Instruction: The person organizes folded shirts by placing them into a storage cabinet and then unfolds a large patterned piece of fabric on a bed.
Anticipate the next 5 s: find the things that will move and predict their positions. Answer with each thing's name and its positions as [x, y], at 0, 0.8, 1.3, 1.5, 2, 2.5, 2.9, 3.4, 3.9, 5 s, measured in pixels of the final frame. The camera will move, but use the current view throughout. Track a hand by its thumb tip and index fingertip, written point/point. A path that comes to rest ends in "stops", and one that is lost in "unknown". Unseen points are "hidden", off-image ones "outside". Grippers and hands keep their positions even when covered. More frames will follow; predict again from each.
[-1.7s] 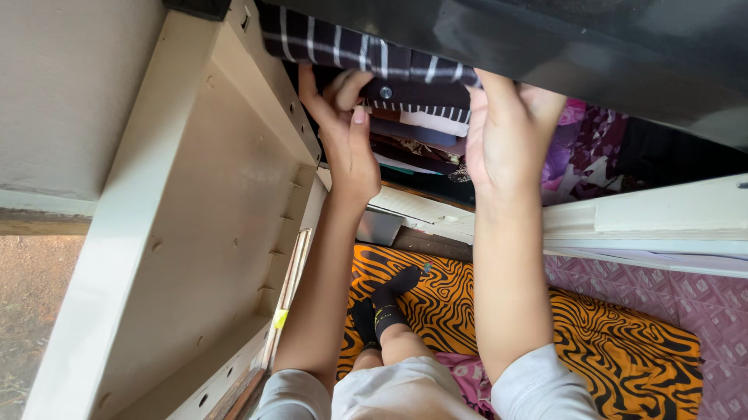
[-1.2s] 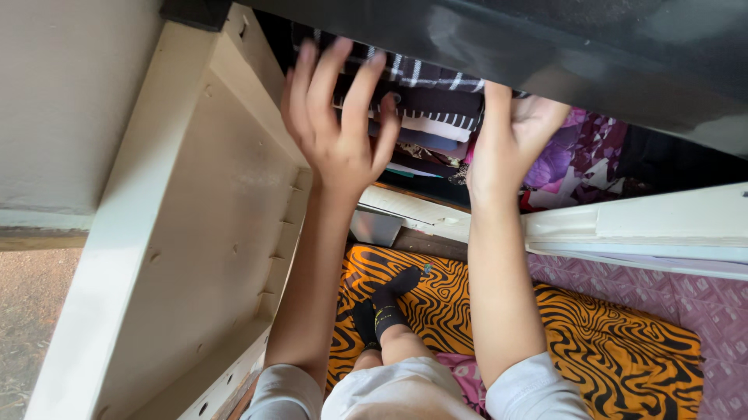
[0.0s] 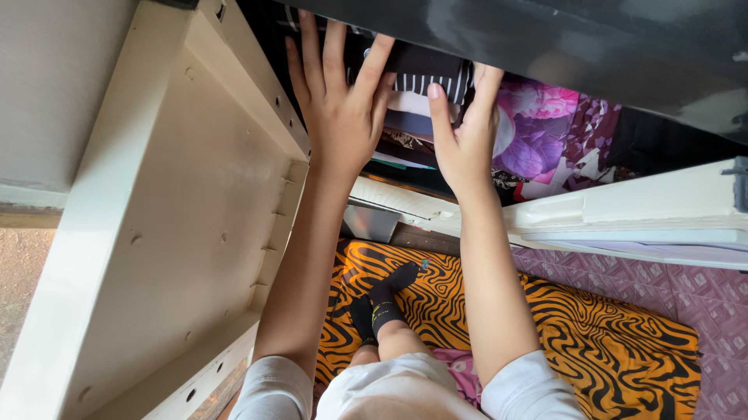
folded dark plaid shirt: [351, 33] [319, 33] [319, 33] [319, 33] [319, 33] hidden hidden hidden hidden hidden
left hand: [391, 77]/[390, 31] [369, 225]/[344, 188] [387, 318]/[376, 282] [405, 337]/[398, 296] [518, 376]/[519, 334] [664, 403]/[679, 366] [686, 395]/[694, 357] [723, 322]/[744, 286] [713, 287]/[728, 255] [720, 223]/[684, 176]
right hand: [436, 89]/[489, 46] [420, 226]/[432, 187] [480, 327]/[487, 296] [499, 349]/[508, 318] [621, 400]/[640, 371] outside outside outside outside outside

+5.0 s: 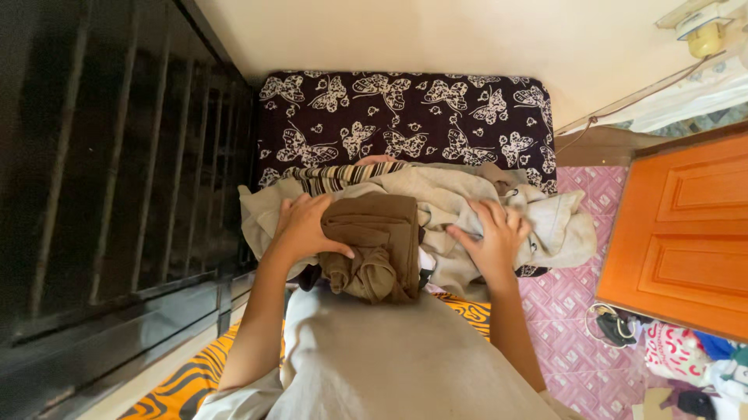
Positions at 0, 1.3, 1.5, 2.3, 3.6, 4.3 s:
pile of loose clothes: [415, 231] [405, 146] [404, 153] [398, 145] [409, 124] [408, 119]
left hand: [351, 260]/[333, 208] [333, 158]/[322, 143] [354, 223]/[350, 208] [335, 196]/[341, 180] [360, 164]/[342, 106] [348, 161]/[335, 110]
right hand: [446, 230]/[470, 203] [461, 169]/[461, 158] [429, 226]/[452, 194] [448, 188]/[452, 173] [505, 154]/[527, 128] [492, 124]/[521, 80]

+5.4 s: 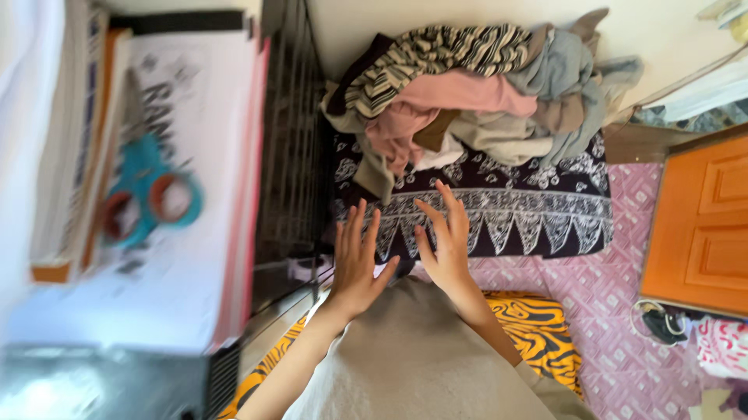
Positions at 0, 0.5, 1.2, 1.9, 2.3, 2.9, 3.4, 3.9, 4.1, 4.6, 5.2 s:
left hand: [396, 258]/[372, 210] [372, 365]/[360, 310] outside outside outside outside outside outside outside outside [115, 379]/[103, 360]
right hand: [419, 227]/[420, 202] [391, 316]/[393, 295] outside/[386, 419] outside outside outside outside [38, 391]/[49, 385] outside outside [155, 372]/[157, 363]

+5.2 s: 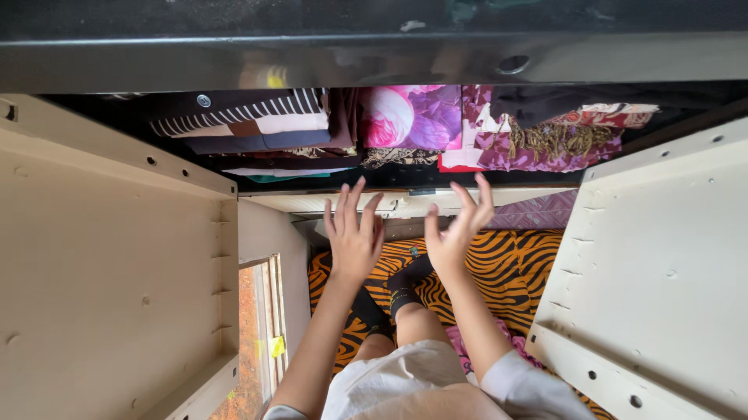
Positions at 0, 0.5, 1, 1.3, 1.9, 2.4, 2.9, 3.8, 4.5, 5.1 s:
pink and purple floral fabric: [411, 117] [411, 117] [413, 107] [418, 113] [426, 135] [423, 153] [419, 161] [414, 238] [404, 284] [395, 363]
brown batik fabric: [400, 156] [400, 156] [400, 156] [370, 149] [367, 173] [388, 206] [376, 198] [379, 185] [390, 226] [395, 274]
left hand: [379, 222]/[377, 194] [355, 166]/[360, 145] [351, 155]/[357, 138] [350, 154]/[351, 135] [347, 154]/[347, 135] [335, 173]/[348, 144] [399, 230]/[383, 207] [373, 256]/[385, 242] [364, 260]/[363, 235] [353, 285]/[350, 263]
right hand: [435, 206]/[456, 184] [386, 153]/[385, 89] [393, 121]/[387, 102] [391, 138]/[387, 119] [394, 177]/[394, 152] [410, 216]/[413, 174] [417, 228]/[435, 187] [435, 239]/[480, 180] [419, 280]/[419, 226] [418, 326]/[404, 287]

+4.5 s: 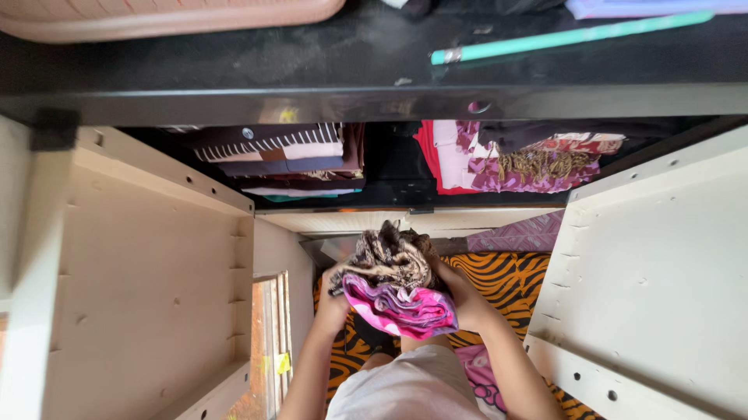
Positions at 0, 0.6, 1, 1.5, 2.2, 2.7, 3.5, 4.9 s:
cream cabinet door with framed panel: [649, 274] [649, 274] [649, 274] [649, 274] [649, 274] [602, 177] [608, 169] [600, 176]
plain cream cabinet door: [134, 286] [134, 286] [134, 286] [134, 286] [134, 286] [134, 286] [134, 286] [151, 271]
pink and purple floral fabric: [400, 309] [389, 348] [346, 353] [363, 325] [421, 297] [407, 289] [405, 296] [422, 329]
brown batik fabric: [389, 257] [392, 301] [356, 305] [349, 294] [406, 272] [377, 272] [375, 276] [426, 305]
left hand: [367, 287]/[367, 264] [357, 310]/[354, 289] [321, 316]/[317, 298] [312, 321]/[280, 287] [411, 318]/[381, 270] [410, 302]/[362, 269] [409, 311]/[365, 278] [170, 393]/outside
right hand: [416, 306]/[417, 257] [414, 349]/[401, 312] [379, 359]/[354, 317] [391, 323]/[375, 290] [444, 293]/[479, 246] [444, 263]/[462, 216] [441, 237]/[445, 196] [437, 334]/[466, 287]

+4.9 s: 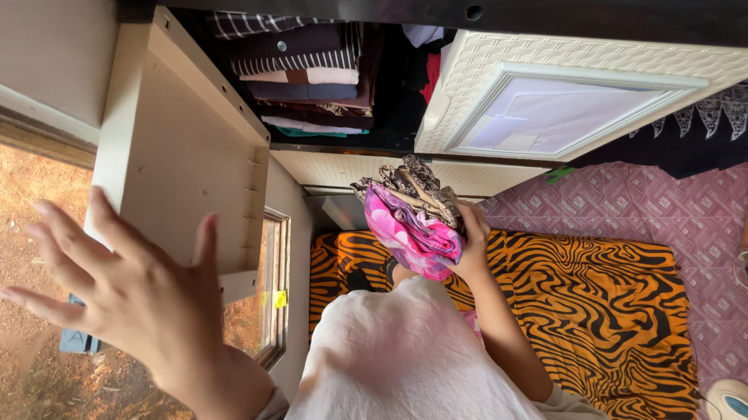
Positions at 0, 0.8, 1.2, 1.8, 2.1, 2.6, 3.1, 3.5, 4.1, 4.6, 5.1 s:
plain cream cabinet door: [181, 169] [292, 116] [299, 85] [315, 101] [315, 101] [315, 101] [315, 101] hidden hidden hidden hidden
pink and purple floral fabric: [411, 233] [439, 246] [474, 247] [524, 249] [593, 260] [667, 235] [688, 190] [666, 133] outside outside outside
brown batik fabric: [418, 189] [457, 194] [504, 203] [534, 197] [577, 209] [643, 183] [676, 122] [614, 101] outside outside outside
left hand: [218, 216]/[105, 194] [381, 193]/[337, 123] [403, 156]/[382, 100] [473, 192]/[456, 170] [572, 275]/[555, 193] [671, 246]/[652, 201] [682, 167]/[666, 154] [623, 128]/[624, 131] outside outside outside
right hand: [424, 238]/[451, 199] [443, 251]/[478, 226] [478, 254]/[516, 240] [536, 250]/[562, 229] [589, 253]/[605, 223] [674, 226]/[666, 194] [701, 169]/[702, 151] [732, 122]/[735, 107] outside outside outside

